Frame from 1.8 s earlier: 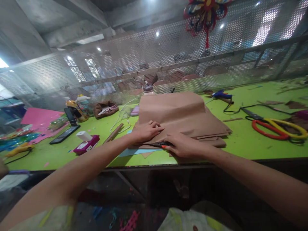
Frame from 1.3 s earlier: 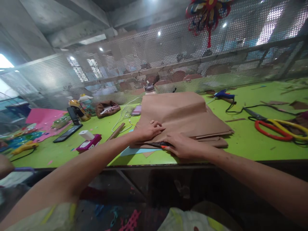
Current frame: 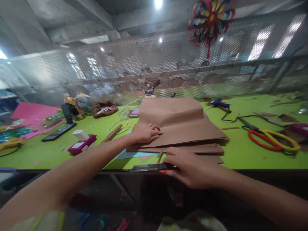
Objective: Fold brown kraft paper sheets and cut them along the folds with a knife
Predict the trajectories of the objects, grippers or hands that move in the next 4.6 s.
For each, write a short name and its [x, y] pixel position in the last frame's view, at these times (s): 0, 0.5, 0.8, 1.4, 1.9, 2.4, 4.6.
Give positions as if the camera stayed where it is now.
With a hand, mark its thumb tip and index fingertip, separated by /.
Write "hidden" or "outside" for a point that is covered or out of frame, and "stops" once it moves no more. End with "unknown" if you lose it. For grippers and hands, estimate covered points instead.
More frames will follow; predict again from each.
orange and black utility knife: [161, 169] [225, 126] [247, 132] stops
stack of large brown kraft paper sheets: [174, 123] [174, 123] [174, 123] [174, 123] [174, 123] [176, 118] [181, 101]
rectangular brown kraft paper piece: hidden hidden hidden hidden hidden [175, 141] [155, 208]
left hand: [160, 136]/[163, 134] [170, 145]/[168, 132] [168, 141]/[169, 131] [170, 149]/[171, 130] [171, 143]/[170, 129] [172, 133]/[166, 130] [138, 176]/[133, 179]
right hand: [168, 171]/[165, 168] [229, 128]/[227, 126] [212, 120]/[208, 118] [195, 116]/[191, 115] [194, 115]/[190, 117] [194, 118]/[190, 120] [201, 131]/[186, 134]

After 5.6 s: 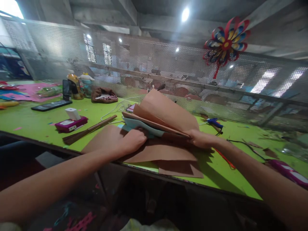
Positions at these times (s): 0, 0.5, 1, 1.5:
rectangular brown kraft paper piece: [132, 165] [135, 152] [137, 153] [141, 145]

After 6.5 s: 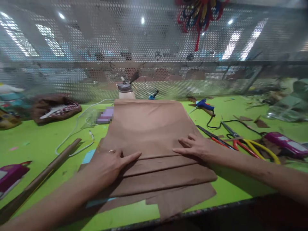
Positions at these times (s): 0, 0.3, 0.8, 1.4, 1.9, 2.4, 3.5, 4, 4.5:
right hand: [189, 151]/[174, 150] [188, 154]/[169, 156] [188, 157]/[167, 153] [180, 162]/[167, 158] [188, 165]/[174, 157] [211, 163]/[196, 153] [210, 161]/[202, 152] [210, 162]/[200, 152] [194, 152]/[183, 144]

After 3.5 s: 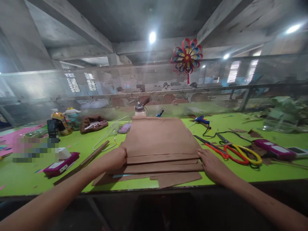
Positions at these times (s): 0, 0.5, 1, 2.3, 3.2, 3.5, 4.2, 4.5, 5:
right hand: [203, 159]/[197, 153] [205, 162]/[197, 154] [184, 144]/[177, 141] [166, 158]/[163, 151] [166, 158]/[162, 150] [166, 158]/[163, 151] [166, 157]/[163, 150] [166, 157]/[163, 150] [183, 159]/[178, 151]

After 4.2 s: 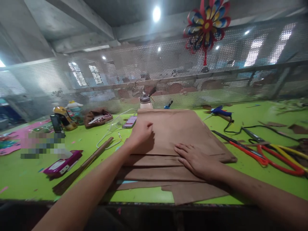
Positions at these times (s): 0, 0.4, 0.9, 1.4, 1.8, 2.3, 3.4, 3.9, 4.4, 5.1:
orange and black utility knife: [233, 143] [233, 143] [233, 143] [233, 143] [234, 139] [229, 138] [248, 151] [247, 152] [244, 150] [245, 148]
left hand: [151, 126]/[153, 126] [176, 152]/[178, 154] [169, 150]/[172, 153] unknown
right hand: [179, 160]/[174, 149] [179, 160]/[174, 149] [202, 163]/[194, 151] [217, 164]/[208, 151] [233, 139]/[237, 141] [234, 140]/[230, 139] [251, 155]/[241, 152] [250, 157]/[240, 154] [246, 155]/[237, 151] [248, 151]/[238, 148]

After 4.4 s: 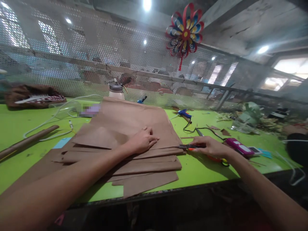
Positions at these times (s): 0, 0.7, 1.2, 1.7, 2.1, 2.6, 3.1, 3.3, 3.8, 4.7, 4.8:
orange and black utility knife: [193, 147] [193, 146] [192, 144] [194, 147] [191, 142] [186, 146] [188, 150] [189, 150] [186, 149] [181, 150] [181, 150]
right hand: [193, 151]/[188, 148] [195, 148]/[189, 146] [194, 145]/[189, 142] [199, 150]/[194, 146] [191, 143]/[187, 140] [185, 148]/[180, 144] [187, 152]/[182, 148] [190, 154]/[184, 149] [186, 153]/[182, 150] [181, 153]/[182, 151] [181, 153]/[184, 152]

